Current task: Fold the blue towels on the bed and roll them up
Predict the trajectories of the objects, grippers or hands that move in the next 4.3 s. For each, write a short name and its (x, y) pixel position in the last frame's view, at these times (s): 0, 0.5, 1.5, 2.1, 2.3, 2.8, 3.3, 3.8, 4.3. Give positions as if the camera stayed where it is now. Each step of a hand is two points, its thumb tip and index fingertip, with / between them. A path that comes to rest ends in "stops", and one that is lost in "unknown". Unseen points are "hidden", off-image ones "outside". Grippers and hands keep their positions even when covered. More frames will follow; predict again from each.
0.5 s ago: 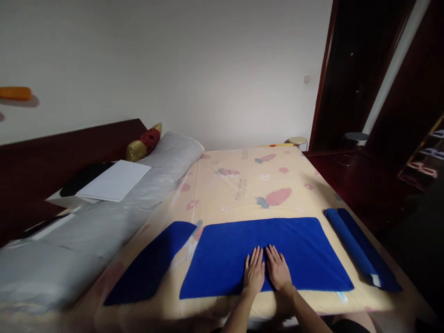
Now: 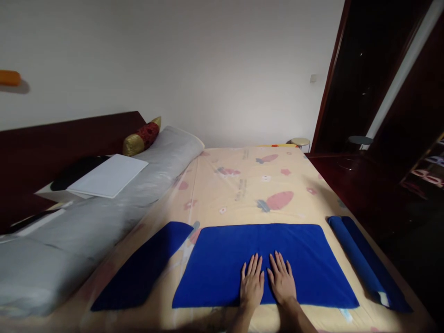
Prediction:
blue towel: (263, 264) (262, 262) (261, 262) (261, 263) (263, 261) (261, 251) (261, 253) (263, 252) (260, 250)
left hand: (260, 272)/(262, 256) (260, 271)/(262, 256) (239, 270)/(242, 254) (207, 273)/(206, 260) (242, 263)/(244, 249) (217, 236)/(213, 227) (214, 235)/(211, 227) (254, 237)/(254, 226) (210, 236)/(204, 228)
right hand: (269, 268)/(271, 254) (318, 268)/(323, 253) (287, 267)/(287, 253) (320, 269)/(324, 254) (287, 261)/(290, 248) (310, 238)/(312, 227) (311, 238)/(313, 227) (269, 237)/(269, 228) (308, 236)/(312, 225)

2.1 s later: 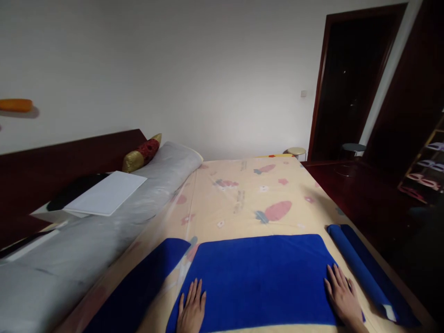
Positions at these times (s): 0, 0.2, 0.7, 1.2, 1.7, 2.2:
blue towel: (262, 280) (264, 278) (262, 267) (262, 269) (264, 267) (261, 266)
left hand: (206, 294)/(204, 279) (242, 281)/(244, 265) (216, 252)/(212, 243) (213, 251)/(210, 243) (254, 252)/(254, 240) (208, 252)/(202, 244)
right hand: (324, 284)/(328, 267) (290, 277)/(292, 262) (312, 250)/(314, 238) (313, 250)/(315, 239) (270, 251)/(269, 241) (310, 248)/(314, 235)

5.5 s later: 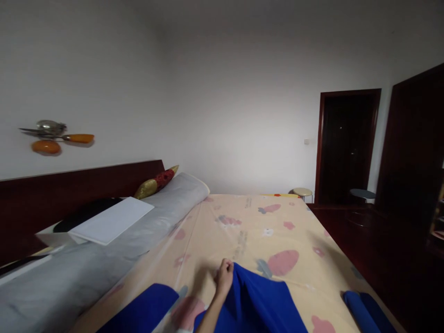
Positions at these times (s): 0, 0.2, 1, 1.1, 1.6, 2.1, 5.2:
blue towel: (258, 303) (265, 326) outside (263, 308) outside outside (263, 306)
left hand: (233, 262)/(236, 267) (222, 264)/(220, 266) (217, 272)/(215, 269) (215, 264)/(213, 261) outside outside (240, 301)/(241, 286)

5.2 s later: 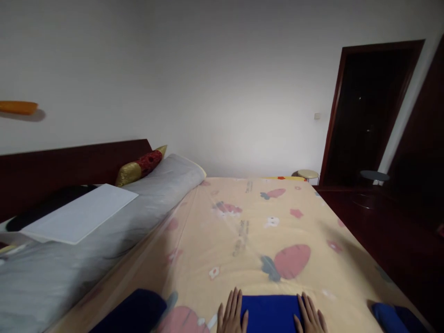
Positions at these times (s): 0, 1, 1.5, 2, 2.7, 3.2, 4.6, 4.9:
blue towel: (271, 316) (275, 328) outside outside outside outside outside outside
left hand: (243, 310)/(243, 291) outside/(276, 327) outside outside outside outside outside outside

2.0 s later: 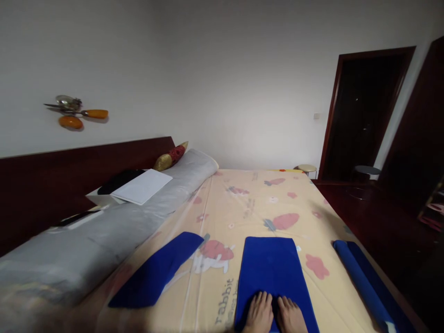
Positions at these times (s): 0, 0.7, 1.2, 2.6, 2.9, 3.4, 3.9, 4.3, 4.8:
left hand: (270, 308)/(272, 295) outside/(258, 327) (240, 327)/(245, 324) (248, 317)/(251, 315) (250, 326)/(264, 317) (254, 332)/(267, 313) (249, 321)/(260, 310) (249, 322)/(264, 311) (246, 322)/(259, 310)
right hand: (284, 311)/(277, 300) outside/(292, 315) unknown

